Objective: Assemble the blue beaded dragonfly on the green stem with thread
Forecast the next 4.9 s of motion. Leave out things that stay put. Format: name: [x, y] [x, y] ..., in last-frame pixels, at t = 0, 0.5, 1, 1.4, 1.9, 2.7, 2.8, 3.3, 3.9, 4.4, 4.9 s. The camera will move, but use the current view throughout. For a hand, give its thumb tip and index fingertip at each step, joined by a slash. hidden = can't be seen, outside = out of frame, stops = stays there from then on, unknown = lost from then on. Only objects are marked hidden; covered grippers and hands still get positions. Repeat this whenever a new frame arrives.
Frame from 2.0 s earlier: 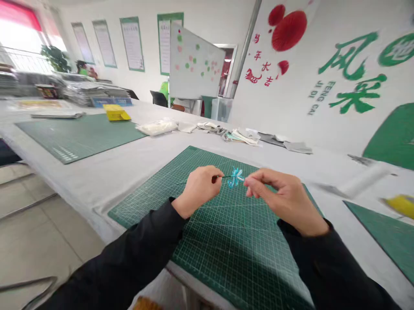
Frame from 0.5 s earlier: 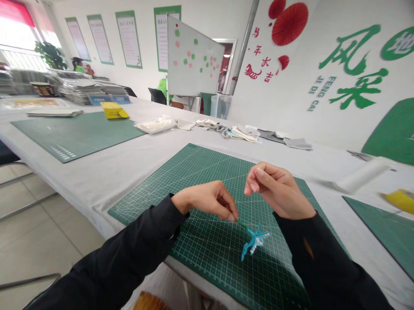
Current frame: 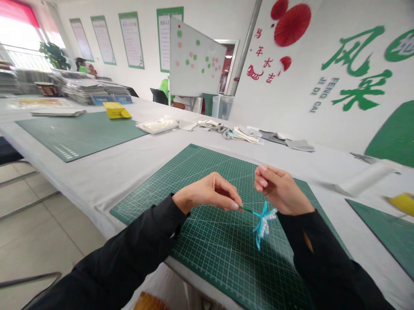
blue beaded dragonfly on green stem: [261, 219] [232, 151] [232, 155] [239, 191] [245, 214] [246, 232] [247, 236] [260, 195] [239, 156] stops
left hand: [239, 211]/[243, 210] [224, 164]/[224, 164] [223, 166]/[223, 165] [225, 188]/[229, 191] [228, 205]/[233, 207] [228, 217]/[233, 220] [229, 220]/[235, 223] [237, 194]/[240, 194] [227, 169]/[228, 169] stops
right hand: [259, 168]/[258, 175] [250, 171]/[248, 180] [250, 173]/[246, 182] [247, 177]/[247, 189] [255, 173]/[249, 179] [237, 192]/[229, 195] [237, 187]/[231, 187] [247, 174]/[243, 175] [250, 186]/[247, 195] [251, 190]/[247, 199] [250, 193]/[247, 195]

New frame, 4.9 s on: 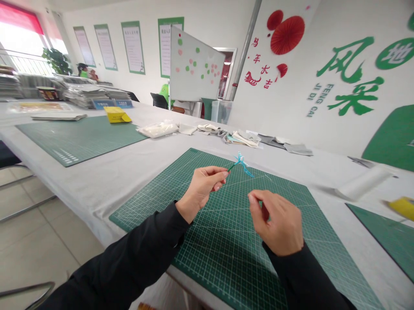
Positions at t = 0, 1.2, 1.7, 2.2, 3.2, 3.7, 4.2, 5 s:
blue beaded dragonfly on green stem: [239, 162] [254, 207] [265, 240] [269, 218] [236, 156] [241, 161] [247, 198] [266, 231]
left hand: [229, 174]/[228, 174] [236, 205]/[237, 206] [240, 228]/[242, 229] [242, 213]/[243, 213] [228, 169]/[226, 170] [231, 173]/[230, 174] [233, 195]/[235, 197] [241, 220]/[244, 220]
right hand: [251, 199]/[248, 201] [260, 188]/[252, 190] [250, 190]/[245, 188] [245, 188]/[241, 194] [247, 191]/[245, 190] [252, 191]/[251, 191] [259, 191]/[250, 192] [247, 192]/[243, 191]

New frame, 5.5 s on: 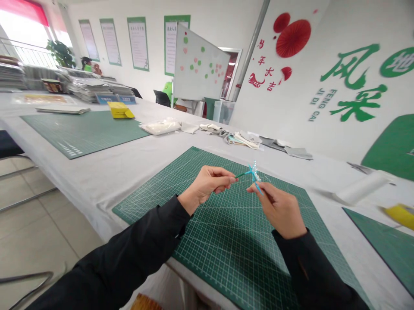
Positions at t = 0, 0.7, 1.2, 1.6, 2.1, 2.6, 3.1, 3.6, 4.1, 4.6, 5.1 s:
blue beaded dragonfly on green stem: [252, 172] [245, 164] [242, 162] [242, 163] [249, 170] [258, 177] [253, 171] [254, 173] [229, 151] [240, 160] [254, 177]
left hand: [236, 180]/[235, 180] [234, 174]/[233, 175] [233, 174]/[233, 174] [232, 174]/[231, 174] [236, 180]/[236, 181] [243, 185]/[244, 184] [238, 180]/[241, 179] [240, 180]/[240, 179] [222, 164]/[223, 164] [231, 172]/[230, 171] [243, 185]/[242, 185]
right hand: [254, 188]/[249, 189] [245, 194]/[245, 194] [251, 188]/[248, 186] [263, 186]/[260, 190] [266, 188]/[260, 179] [264, 186]/[255, 183] [258, 190]/[251, 187] [249, 190]/[245, 181] [286, 190]/[284, 191] [265, 184]/[261, 176] [241, 189]/[238, 184]

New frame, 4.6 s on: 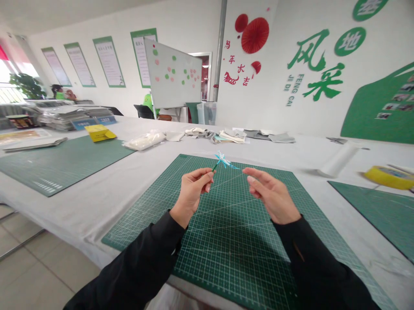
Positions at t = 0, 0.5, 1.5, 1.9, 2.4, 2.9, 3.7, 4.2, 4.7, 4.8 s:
blue beaded dragonfly on green stem: [221, 160] [236, 174] [233, 170] [230, 168] [224, 162] [234, 149] [246, 124] [236, 115] [261, 135] [255, 127]
left hand: [214, 174]/[214, 173] [228, 184]/[227, 185] [224, 181]/[224, 180] [222, 179]/[221, 178] [216, 176]/[219, 177] [226, 162]/[227, 163] [236, 138]/[237, 140] [225, 132]/[226, 133] [246, 147]/[247, 151] [243, 143]/[244, 146]
right hand: [248, 178]/[245, 171] [226, 189]/[224, 184] [226, 184]/[223, 178] [227, 187]/[225, 188] [234, 185]/[231, 187] [232, 169]/[228, 160] [238, 154]/[238, 162] [263, 174]/[257, 168] [243, 158]/[237, 155] [243, 157]/[238, 162]

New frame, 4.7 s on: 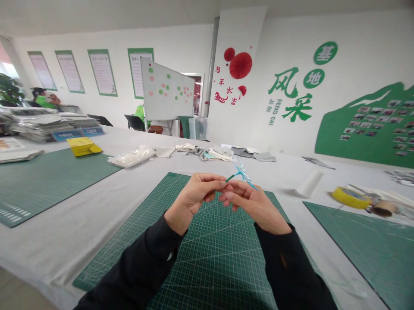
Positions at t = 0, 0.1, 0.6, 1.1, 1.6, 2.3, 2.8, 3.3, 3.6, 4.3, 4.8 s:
blue beaded dragonfly on green stem: [240, 172] [235, 165] [222, 155] [235, 165] [203, 144] [227, 156] [228, 156] [225, 153] [225, 153] [220, 149] [226, 156]
left hand: [227, 182]/[228, 186] [225, 179]/[226, 181] [213, 169]/[214, 170] [224, 177]/[225, 179] [196, 160]/[197, 159] [220, 171]/[220, 171] [220, 171]/[221, 171] [217, 169]/[218, 169] [217, 169]/[218, 171] [212, 165]/[214, 166] [217, 170]/[217, 172]
right hand: [225, 194]/[221, 188] [225, 192]/[221, 195] [249, 190]/[248, 178] [225, 191]/[224, 192] [267, 195]/[267, 199] [225, 178]/[221, 175] [254, 172]/[252, 165] [231, 187]/[229, 194] [236, 183]/[230, 173] [229, 182]/[228, 188] [234, 177]/[225, 169]

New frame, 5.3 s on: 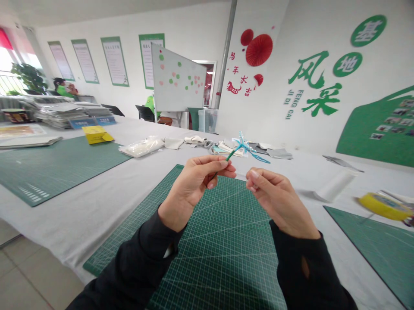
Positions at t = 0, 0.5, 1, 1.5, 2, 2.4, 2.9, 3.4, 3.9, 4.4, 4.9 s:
blue beaded dragonfly on green stem: [242, 145] [243, 146] [247, 149] [243, 152] [248, 153] [250, 154] [248, 158] [253, 194] [257, 217] [259, 237] [265, 255]
left hand: [230, 163]/[231, 165] [232, 164]/[233, 166] [235, 166]/[236, 168] [235, 168]/[234, 168] [240, 170]/[237, 173] [241, 171]/[238, 172] [232, 170]/[233, 171] [231, 191]/[240, 194] [234, 205]/[244, 212] [235, 219]/[248, 228] [240, 230]/[249, 241]
right hand: [250, 173]/[252, 188] [250, 167]/[246, 175] [242, 173]/[238, 179] [238, 177]/[239, 181] [248, 177]/[244, 179] [250, 179]/[249, 182] [254, 185]/[242, 179] [276, 175]/[270, 171] [276, 175]/[271, 169] [273, 180]/[269, 175] [268, 197]/[265, 192]

